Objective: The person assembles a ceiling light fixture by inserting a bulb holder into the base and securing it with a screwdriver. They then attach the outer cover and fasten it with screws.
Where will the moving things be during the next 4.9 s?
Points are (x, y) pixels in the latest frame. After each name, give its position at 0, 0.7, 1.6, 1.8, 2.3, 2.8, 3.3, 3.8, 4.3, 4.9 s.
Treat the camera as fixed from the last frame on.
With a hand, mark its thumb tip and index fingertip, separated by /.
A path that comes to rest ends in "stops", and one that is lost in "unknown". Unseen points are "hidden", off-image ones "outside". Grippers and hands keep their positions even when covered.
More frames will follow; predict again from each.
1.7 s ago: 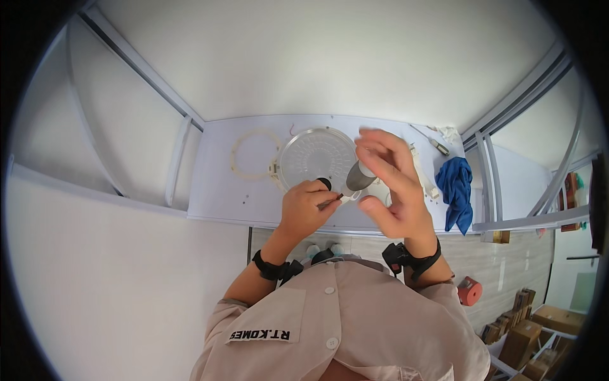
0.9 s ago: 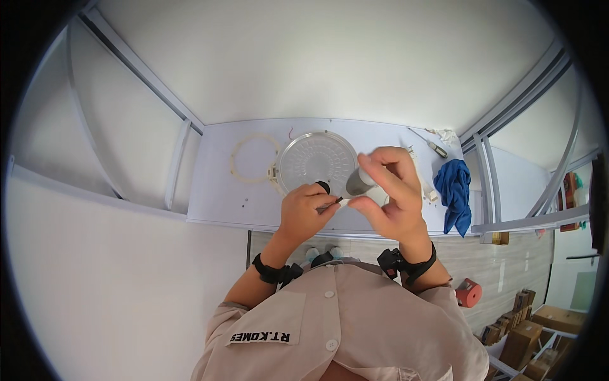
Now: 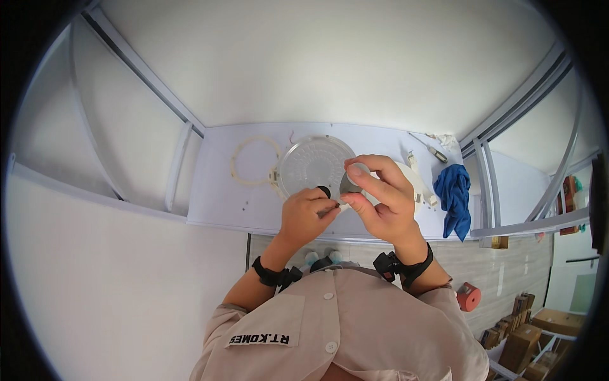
grey-handled screwdriver with black shaft: (351, 183) (347, 184) (380, 176) (382, 175) (381, 170) (381, 167) (385, 169) (389, 171) stops
left hand: (335, 210)/(333, 206) (336, 208)/(332, 207) (330, 186)/(328, 181) (329, 185)/(327, 184) (312, 209)/(310, 208) (325, 209)/(323, 207) (347, 203)/(344, 201) (326, 201)/(324, 199) (321, 207)/(319, 204) (332, 204)/(329, 203)
right hand: (345, 194)/(345, 168) (339, 196)/(336, 170) (372, 185)/(382, 153) (374, 184)/(384, 153) (372, 180)/(383, 148) (375, 173)/(389, 142) (379, 175)/(395, 146) (385, 177)/(405, 149) unknown

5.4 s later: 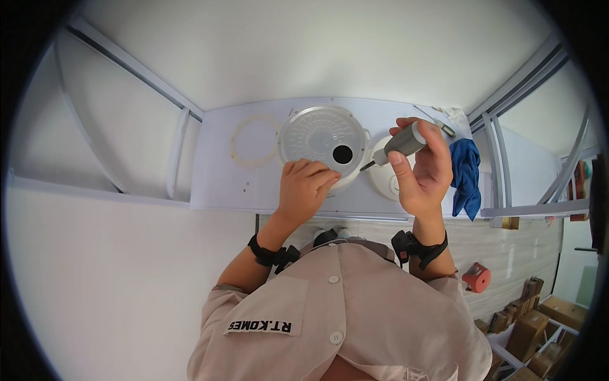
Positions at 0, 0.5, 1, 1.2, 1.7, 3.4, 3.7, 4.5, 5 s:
grey-handled screwdriver with black shaft: (393, 149) (392, 153) (393, 157) (395, 158) (389, 160) (355, 159) (355, 158) (362, 165) (365, 162)
right hand: (389, 154)/(411, 120) (386, 158)/(405, 124) (386, 164)/(405, 131) (387, 165)/(408, 133) (384, 169)/(416, 130) (343, 173)/(349, 134) (348, 165)/(350, 130) (353, 168)/(352, 142) (351, 171)/(358, 132)

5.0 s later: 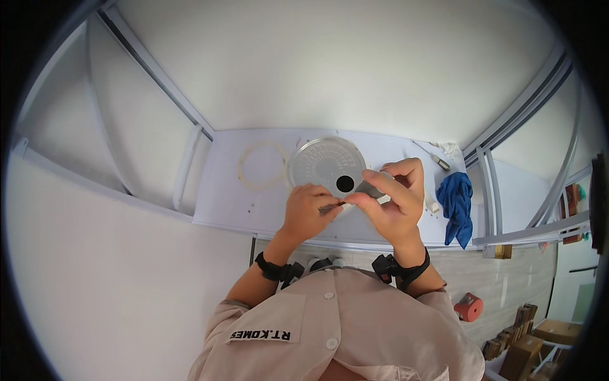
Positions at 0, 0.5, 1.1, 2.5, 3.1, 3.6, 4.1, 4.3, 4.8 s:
grey-handled screwdriver with black shaft: (368, 190) (364, 192) (356, 190) (354, 185) (347, 191) (350, 192) (345, 191) (345, 190) (350, 184)
right hand: (356, 197)/(364, 164) (352, 205)/(364, 170) (351, 201)/(360, 166) (349, 199)/(359, 161) (341, 208)/(346, 171) (342, 209)/(356, 173) (336, 202)/(338, 168) (343, 199)/(337, 173) (337, 194)/(349, 165)

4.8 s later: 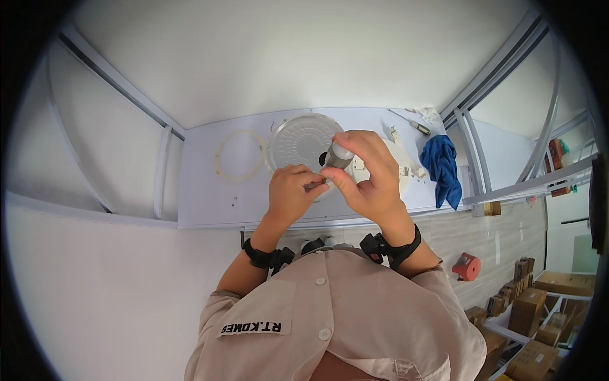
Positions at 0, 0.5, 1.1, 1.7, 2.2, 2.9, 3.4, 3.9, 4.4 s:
grey-handled screwdriver with black shaft: (338, 157) (348, 155) (392, 178) (433, 175) (413, 188) (411, 190) (408, 169) (393, 166) (382, 177)
white round plastic cover: (392, 164) (392, 164) (392, 164) (392, 164) (400, 170) (401, 164) (430, 150) (419, 150) (404, 141)
left hand: (325, 186)/(319, 183) (326, 186)/(321, 183) (321, 182)/(323, 181) (379, 186)/(378, 183) (366, 190)/(340, 177) (372, 185)/(342, 172) (379, 175)/(354, 160) (366, 183)/(340, 169) (348, 175)/(327, 156)
right hand: (324, 170)/(334, 137) (335, 169)/(358, 123) (379, 179)/(414, 143) (436, 171)/(452, 167) (411, 179)/(412, 167) (406, 180)/(403, 169) (409, 167)/(415, 152) (389, 171)/(398, 161) (380, 184)/(384, 172)

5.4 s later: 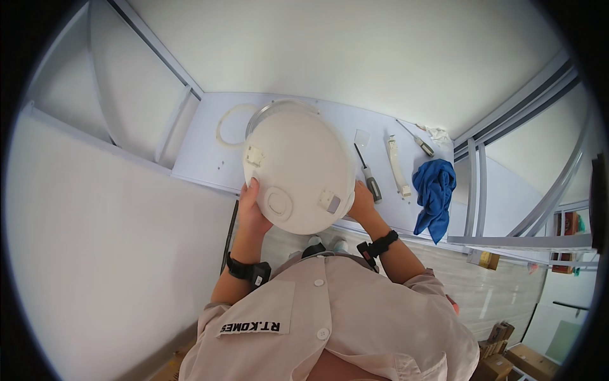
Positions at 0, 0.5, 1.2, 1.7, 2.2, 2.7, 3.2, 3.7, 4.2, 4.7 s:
white round plastic cover: (299, 170) (334, 161) (375, 176) (365, 174) (359, 190) (359, 188) (355, 189) (357, 190) (356, 188) (354, 185)
left hand: (252, 179)/(266, 162) (290, 165)/(309, 151) (358, 158)/(368, 159) (327, 189)/(339, 160) (325, 197)/(332, 165) (322, 178)/(327, 163) (321, 177)/(325, 164) (321, 178)/(324, 165) (319, 176)/(325, 161) (316, 174)/(321, 157)
right hand: (344, 195)/(342, 186) (363, 192)/(358, 173) (414, 207)/(407, 205) (396, 192)/(397, 188) (390, 180)/(394, 174) (385, 183)/(390, 177) (386, 186)/(391, 180) (385, 184)/(389, 180) (383, 183)/(387, 176) (372, 196)/(380, 175)

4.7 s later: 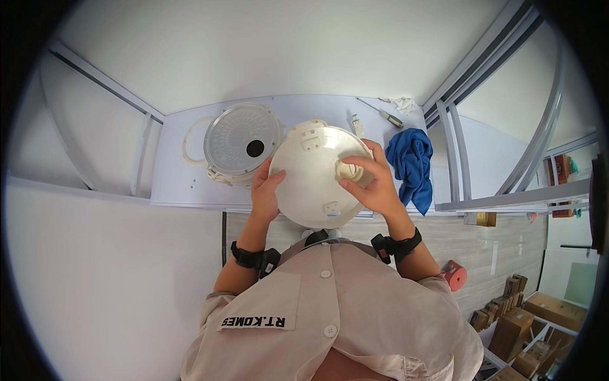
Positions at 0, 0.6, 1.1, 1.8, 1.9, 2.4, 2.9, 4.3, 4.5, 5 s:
white round plastic cover: (321, 175) (319, 174) (319, 174) (286, 192) (282, 194) (273, 204) (276, 204) (297, 190) (296, 187) (296, 180)
small round cream plastic insert: hidden hidden hidden hidden (313, 147) (313, 147) hidden (338, 169) (335, 167) (339, 164)
left hand: (280, 172)/(283, 154) (276, 172)/(278, 152) (276, 172)/(279, 150) (244, 196)/(246, 178) (240, 200)/(240, 181) (233, 216)/(232, 198) (238, 215)/(239, 201) (260, 191)/(263, 175) (257, 190)/(259, 171) (260, 185)/(260, 166)
right hand: (341, 183)/(344, 160) (345, 177)/(343, 155) (358, 165)/(363, 147) (336, 163)/(336, 157) (330, 165)/(331, 160) (318, 171)/(311, 143) (318, 180)/(314, 166) (336, 180)/(337, 157) (333, 181)/(336, 154) (337, 175)/(343, 151)

